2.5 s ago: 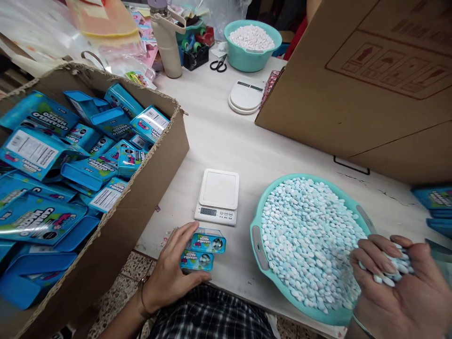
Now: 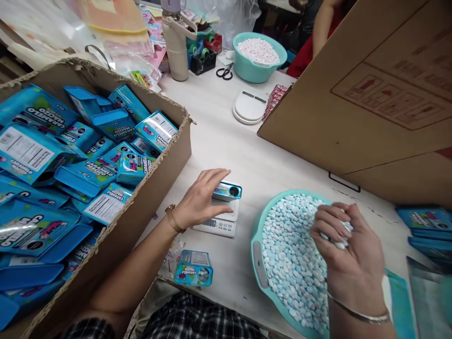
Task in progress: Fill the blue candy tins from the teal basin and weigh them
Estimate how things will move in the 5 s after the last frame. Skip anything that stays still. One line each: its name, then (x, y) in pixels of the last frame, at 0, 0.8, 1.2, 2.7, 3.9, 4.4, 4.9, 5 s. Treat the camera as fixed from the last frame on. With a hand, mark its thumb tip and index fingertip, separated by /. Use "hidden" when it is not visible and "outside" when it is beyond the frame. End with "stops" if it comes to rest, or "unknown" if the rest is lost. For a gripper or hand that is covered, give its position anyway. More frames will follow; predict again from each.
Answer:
blue candy tin: (227, 192) (230, 191) (228, 191) (225, 192) (242, 192) (332, 227) (275, 205) (248, 197)
handful of blue and white candies: (338, 234) (256, 175) (249, 176) (268, 176) hidden hidden hidden hidden
left hand: (233, 209)/(233, 171) (238, 205)/(238, 183) (237, 200)/(238, 184) (226, 200)/(225, 175) (239, 199)/(243, 185) (323, 234)/(356, 219) (268, 212)/(267, 192) (244, 204)/(240, 187)
right hand: (343, 204)/(348, 212) (271, 145)/(259, 159) (262, 151)/(251, 165) (280, 144)/(270, 162) (355, 235)/(335, 219) (337, 222)/(328, 215) (341, 231)/(342, 226) (344, 237)/(347, 229)

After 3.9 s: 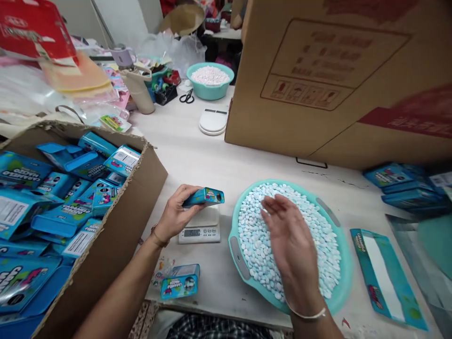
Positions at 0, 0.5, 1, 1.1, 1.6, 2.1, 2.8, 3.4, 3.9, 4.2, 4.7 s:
blue candy tin: (205, 197) (259, 205) (228, 200) (211, 199) (199, 204) (199, 204) (203, 203) (203, 203) (200, 205) stops
left hand: (203, 204)/(204, 191) (257, 213)/(274, 194) (222, 208)/(221, 191) (208, 207)/(204, 193) (172, 216)/(156, 183) (185, 212)/(176, 180) (212, 213)/(211, 192) (212, 212)/(209, 195) (199, 213)/(194, 188) (163, 228)/(162, 213) (187, 228)/(192, 222)
right hand: (290, 207)/(278, 199) (283, 201)/(274, 197) (287, 208)/(287, 203) (292, 212)/(293, 205) (319, 227)/(323, 216) (325, 216)/(325, 209) (251, 184)/(252, 179) (221, 183)/(222, 179) (247, 177)/(246, 172) (323, 200)/(322, 203) (289, 195)/(286, 202)

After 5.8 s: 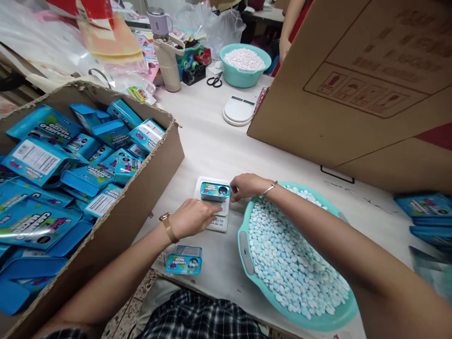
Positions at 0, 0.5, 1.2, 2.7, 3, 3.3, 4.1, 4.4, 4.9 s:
blue candy tin: (215, 192) (215, 192) (215, 192) (260, 139) stops
blue candy tin: (184, 262) (184, 262) (184, 262) (184, 262) (184, 262) (184, 265) (183, 224) (215, 193) (213, 188)
handful of blue and white candies: hidden hidden hidden hidden hidden hidden (339, 251) (347, 247) (344, 241)
left hand: (213, 215)/(219, 211) (218, 212)/(216, 214) (213, 185)/(215, 180) (262, 136)/(259, 132) (262, 130)/(254, 116) (188, 288)/(193, 241) (187, 230)/(187, 217) (218, 199)/(218, 187) (172, 200)/(156, 175)
right hand: (233, 202)/(235, 195) (227, 204)/(226, 193) (237, 188)/(240, 186) unknown

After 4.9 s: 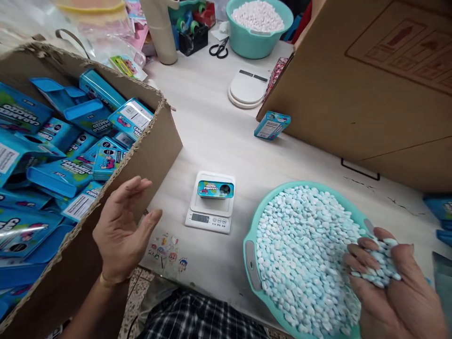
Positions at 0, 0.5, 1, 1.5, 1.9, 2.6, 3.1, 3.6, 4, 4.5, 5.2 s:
blue candy tin: (215, 190) (215, 190) (217, 192) (334, 236) (429, 283) outside (380, 253) (222, 189) (216, 188) stops
handful of blue and white candies: (378, 262) (382, 269) (377, 272) hidden hidden hidden hidden hidden hidden hidden hidden
left hand: (162, 208)/(138, 179) (192, 203)/(182, 171) (217, 202)/(221, 179) (318, 239)/(350, 233) (409, 278)/(420, 274) (430, 296)/(437, 290) (353, 250)/(378, 244) (221, 195)/(225, 181) (191, 198)/(175, 155) (203, 192)/(200, 164) (217, 196)/(217, 165)
right hand: (389, 244)/(381, 234) (402, 249)/(390, 242) (411, 251)/(385, 241) outside/(423, 266) (414, 258)/(418, 260) (395, 254)/(400, 255) (372, 242)/(385, 244) (404, 269)/(411, 266) (364, 244)/(357, 238) (299, 199)/(287, 202) (225, 187)/(225, 185)

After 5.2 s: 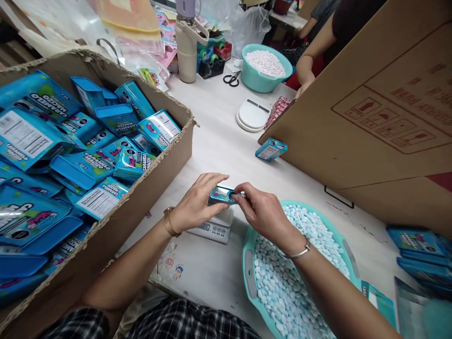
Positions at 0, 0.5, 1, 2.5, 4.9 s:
blue candy tin: (223, 196) (223, 196) (224, 197) (228, 196) (264, 154)
left hand: (228, 204)/(232, 177) (226, 204)/(230, 178) (220, 202)/(222, 174) (226, 204)/(235, 185) (45, 196)/(63, 165)
right hand: (235, 196)/(234, 196) (234, 196)/(233, 185) (254, 186)/(252, 196) (267, 183)/(263, 179) (297, 242)/(291, 224)

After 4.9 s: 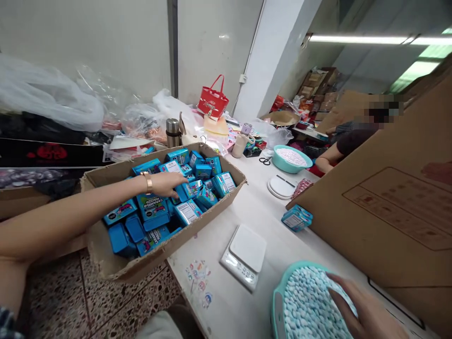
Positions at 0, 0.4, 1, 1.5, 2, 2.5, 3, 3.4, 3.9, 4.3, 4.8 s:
blue candy tin: (192, 188) (187, 192) (212, 221) (263, 282) (324, 338) outside outside (322, 290) (351, 320) (372, 328) (367, 332)
blue candy tin: hidden hidden (223, 209) outside outside outside outside (331, 280) (360, 307) (382, 312) (380, 317)
left hand: (177, 197)/(187, 185) (180, 194)/(187, 196) unknown
right hand: (328, 291)/(323, 278) (190, 201)/(198, 187) (230, 216)/(238, 189) outside outside outside/(339, 314) outside/(350, 314) (353, 291)/(342, 281) (400, 322)/(374, 315) (447, 320)/(423, 316) (450, 332)/(420, 323)

